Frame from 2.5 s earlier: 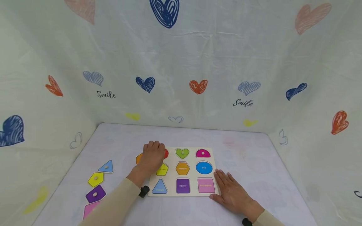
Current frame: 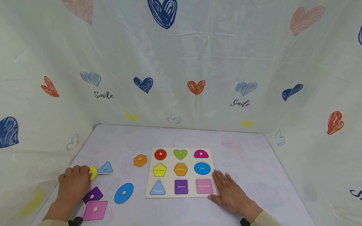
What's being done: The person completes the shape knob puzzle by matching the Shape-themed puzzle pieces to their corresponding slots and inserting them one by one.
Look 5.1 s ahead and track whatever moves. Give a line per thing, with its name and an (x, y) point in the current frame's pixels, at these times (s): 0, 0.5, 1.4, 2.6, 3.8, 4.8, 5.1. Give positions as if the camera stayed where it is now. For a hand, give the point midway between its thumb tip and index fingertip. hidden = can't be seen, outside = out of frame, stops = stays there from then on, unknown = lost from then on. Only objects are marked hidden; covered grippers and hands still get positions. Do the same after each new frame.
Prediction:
yellow pentagon puzzle piece: (91, 173) (92, 168) (126, 163) (159, 168) stops
left hand: (83, 175) (83, 171) (121, 166) (154, 170) stops

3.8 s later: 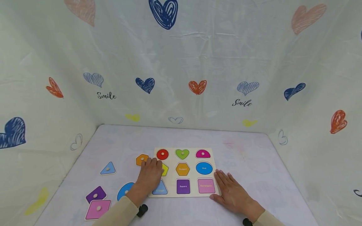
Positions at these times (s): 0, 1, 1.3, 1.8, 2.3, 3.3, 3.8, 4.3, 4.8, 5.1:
orange hexagon puzzle piece: (143, 160) (143, 160) (143, 160) (143, 160) (143, 160) (143, 161) (143, 160) (146, 159) (154, 157) (160, 158)
left hand: (159, 171) (159, 171) (158, 171) (158, 171) (148, 162) (139, 160) (139, 160) (141, 158) (150, 157) (155, 158)

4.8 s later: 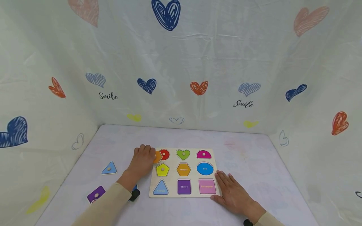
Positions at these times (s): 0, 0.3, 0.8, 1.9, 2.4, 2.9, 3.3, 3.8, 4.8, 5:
orange hexagon puzzle piece: (156, 157) (161, 158) (170, 162) (184, 168) stops
left hand: (151, 157) (156, 158) (166, 160) (180, 168) (181, 169) (181, 169) (181, 169) (180, 169) (178, 168) (174, 168)

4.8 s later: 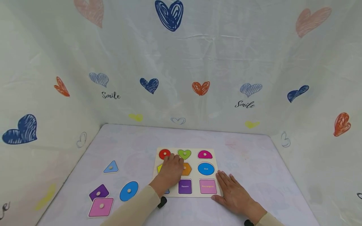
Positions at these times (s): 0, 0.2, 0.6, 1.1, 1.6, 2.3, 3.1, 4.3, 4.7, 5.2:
blue oval puzzle piece: (129, 191) (129, 191) (129, 191) (129, 191) (129, 192) (128, 190) (128, 185) (148, 165) (160, 162) (176, 162)
left hand: (179, 168) (175, 168) (159, 165) (133, 175) (126, 192) (125, 192) (124, 186) (144, 167) (156, 163) (172, 161)

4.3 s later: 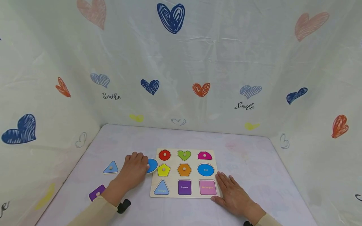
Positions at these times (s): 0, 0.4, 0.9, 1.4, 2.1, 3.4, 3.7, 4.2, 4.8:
blue oval puzzle piece: (148, 166) (160, 163) (176, 162) (194, 166) (204, 167) (207, 170) stops
left hand: (144, 167) (156, 163) (172, 162) (191, 165) (201, 164) (205, 168) (204, 169) (205, 168) (191, 162)

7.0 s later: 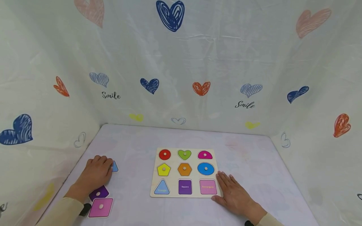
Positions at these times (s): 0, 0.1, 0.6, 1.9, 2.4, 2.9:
light blue triangle puzzle piece: (113, 167) (113, 167) (114, 166) (118, 159) (127, 160) (137, 162)
left hand: (107, 168) (107, 167) (107, 168) (112, 160) (121, 162) (132, 164)

